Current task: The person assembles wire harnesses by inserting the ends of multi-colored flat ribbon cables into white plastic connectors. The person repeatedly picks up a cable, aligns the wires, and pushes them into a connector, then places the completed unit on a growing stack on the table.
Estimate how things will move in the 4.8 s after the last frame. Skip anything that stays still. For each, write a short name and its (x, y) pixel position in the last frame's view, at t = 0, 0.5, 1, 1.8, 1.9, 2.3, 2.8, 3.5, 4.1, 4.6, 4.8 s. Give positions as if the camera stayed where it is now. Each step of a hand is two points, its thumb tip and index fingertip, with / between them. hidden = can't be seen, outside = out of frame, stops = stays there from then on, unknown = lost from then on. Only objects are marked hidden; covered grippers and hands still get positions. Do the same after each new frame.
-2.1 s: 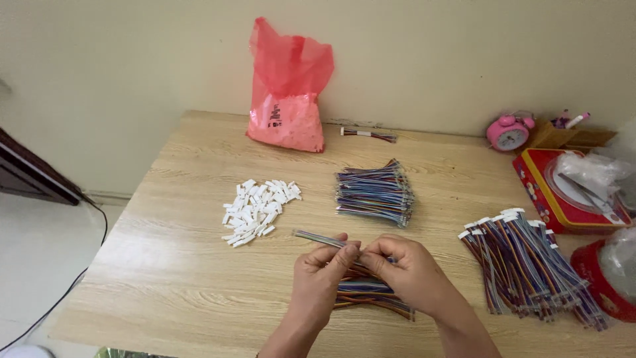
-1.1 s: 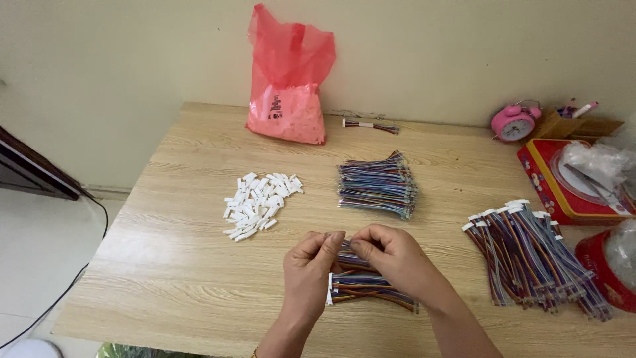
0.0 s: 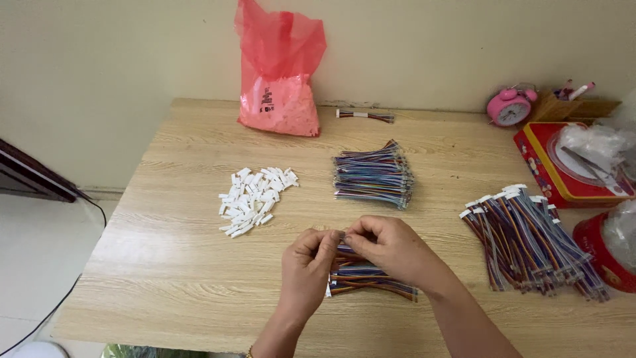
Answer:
multi-colored ribbon cable: (376, 250) (379, 250) (382, 255) (394, 258) (394, 259) (394, 258) (399, 260) stops
left hand: (335, 236)/(341, 240) (335, 245)/(343, 245) (328, 236)/(334, 247) (328, 238)/(339, 244) (328, 237)/(339, 243) (328, 238)/(340, 241) (332, 240)/(342, 245) (336, 243)/(348, 247) (340, 250)/(350, 246) stops
right hand: (348, 239)/(349, 244) (355, 239)/(358, 244) (356, 244)/(361, 244) (354, 245)/(364, 244) (354, 244)/(363, 244) (353, 244)/(363, 244) (355, 246)/(364, 244) (358, 252)/(364, 249) (360, 247)/(366, 246) (356, 253)/(363, 251) (354, 252)/(361, 249)

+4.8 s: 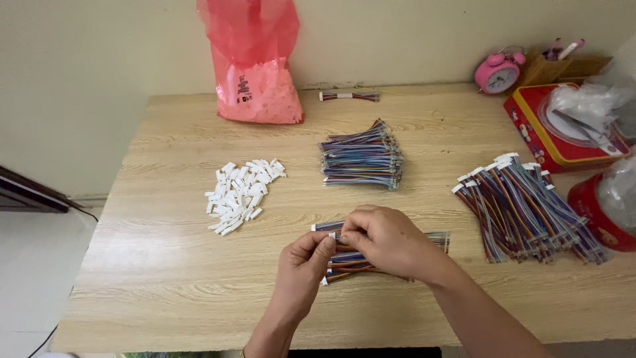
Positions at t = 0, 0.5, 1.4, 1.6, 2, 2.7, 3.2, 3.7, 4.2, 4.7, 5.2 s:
multi-colored ribbon cable: (391, 241) (378, 241) hidden hidden hidden hidden hidden hidden hidden hidden hidden
multi-colored ribbon cable: hidden hidden hidden hidden hidden (361, 142) (314, 213) (317, 214) (317, 216) (320, 215) (334, 217)
left hand: (331, 239)/(339, 237) (324, 242)/(332, 242) (311, 249)/(308, 238) (311, 248)/(309, 237) (313, 252)/(311, 243) (331, 242)/(331, 232) (350, 224)/(359, 233) (346, 226)/(356, 230) (337, 220)/(346, 220) (321, 215)/(327, 225) (287, 212)/(296, 213)
right hand: (343, 238)/(351, 235) (336, 238)/(343, 237) (373, 153)/(377, 145) (371, 150)/(376, 145) (373, 156)/(375, 149) (395, 153)/(393, 141) (366, 221)/(362, 202) (365, 228)/(359, 213) (364, 229)/(360, 215) (368, 228)/(363, 214) (385, 221)/(380, 211)

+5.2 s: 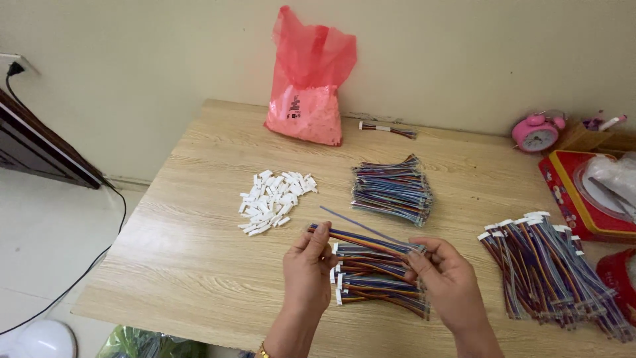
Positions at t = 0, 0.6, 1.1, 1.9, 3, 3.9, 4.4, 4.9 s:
multi-colored ribbon cable: (365, 241) (380, 262) (383, 267) (382, 274) (386, 273) stops
left hand: (323, 227)/(330, 229) (358, 246)/(362, 256) (364, 253)/(368, 261) (362, 255)/(367, 258) (363, 259)/(368, 259) (360, 258)/(363, 263) (362, 258)/(367, 257) (362, 258)/(369, 256)
right hand: (414, 254)/(408, 243) (374, 257)/(370, 245) (371, 262)/(366, 259) (369, 264)/(361, 262) (375, 266)/(373, 273) stops

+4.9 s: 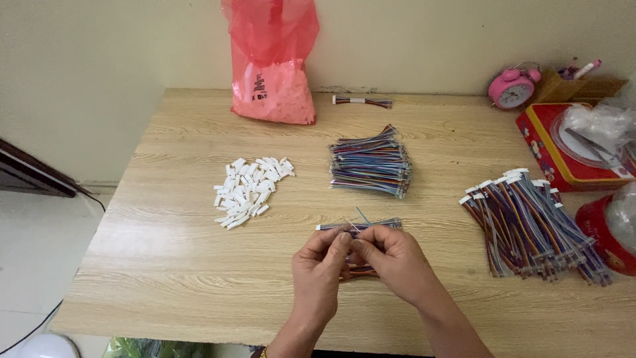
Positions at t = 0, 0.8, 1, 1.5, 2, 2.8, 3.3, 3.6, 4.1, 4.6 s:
left hand: (342, 236)/(349, 233) (349, 244)/(352, 239) (346, 240)/(353, 239) (345, 241)/(349, 244) (341, 240)/(345, 245) (342, 240)/(350, 244) (336, 236)/(345, 249) (340, 240)/(347, 248) (331, 241)/(342, 245) (335, 240)/(340, 248)

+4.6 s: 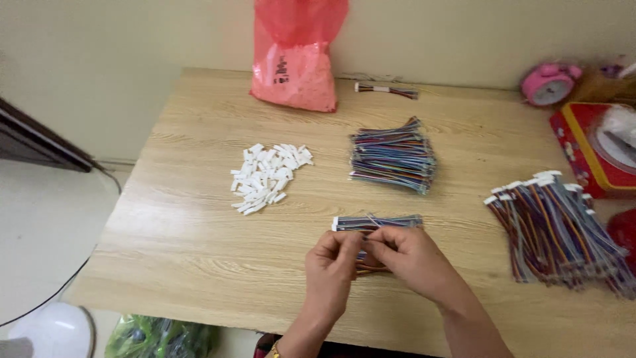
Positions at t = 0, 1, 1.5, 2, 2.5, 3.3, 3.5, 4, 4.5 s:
multi-colored ribbon cable: (388, 248) (383, 247) (378, 244) (386, 239) (393, 243) (391, 254) (390, 254) (395, 266) (402, 269)
white plastic connector: hidden hidden hidden hidden hidden (350, 255) (345, 255) (339, 249) (343, 254)
left hand: (353, 236)/(358, 244) (342, 234)/(347, 239) (342, 231)/(347, 240) (287, 202)/(284, 197) (279, 201)/(277, 200) (341, 254)/(345, 250) (345, 259)/(347, 248) (332, 247)/(340, 234) (335, 251)/(348, 238)
right hand: (368, 245)/(365, 253) (354, 242)/(352, 248) (355, 242)/(355, 251) (362, 235)/(362, 244) (367, 235)/(367, 247) (362, 250)/(357, 258) (361, 250)/(356, 258) (363, 264)/(364, 274) (360, 267)/(362, 276)

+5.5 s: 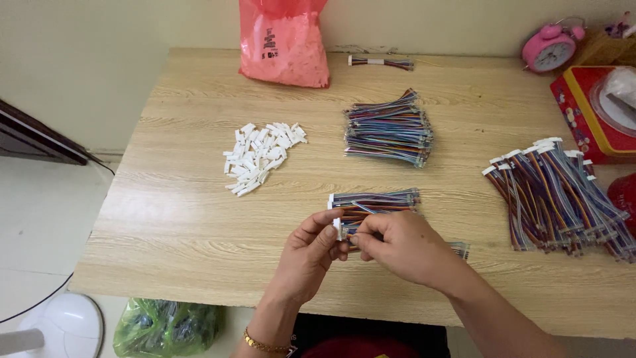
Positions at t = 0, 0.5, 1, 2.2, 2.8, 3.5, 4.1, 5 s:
left hand: (332, 228)/(341, 214) (331, 225)/(342, 213) (333, 226)/(343, 213) (338, 231)/(345, 216) (337, 234)/(345, 219) (336, 233)/(343, 219) (337, 233)/(346, 219) (341, 232)/(351, 231)

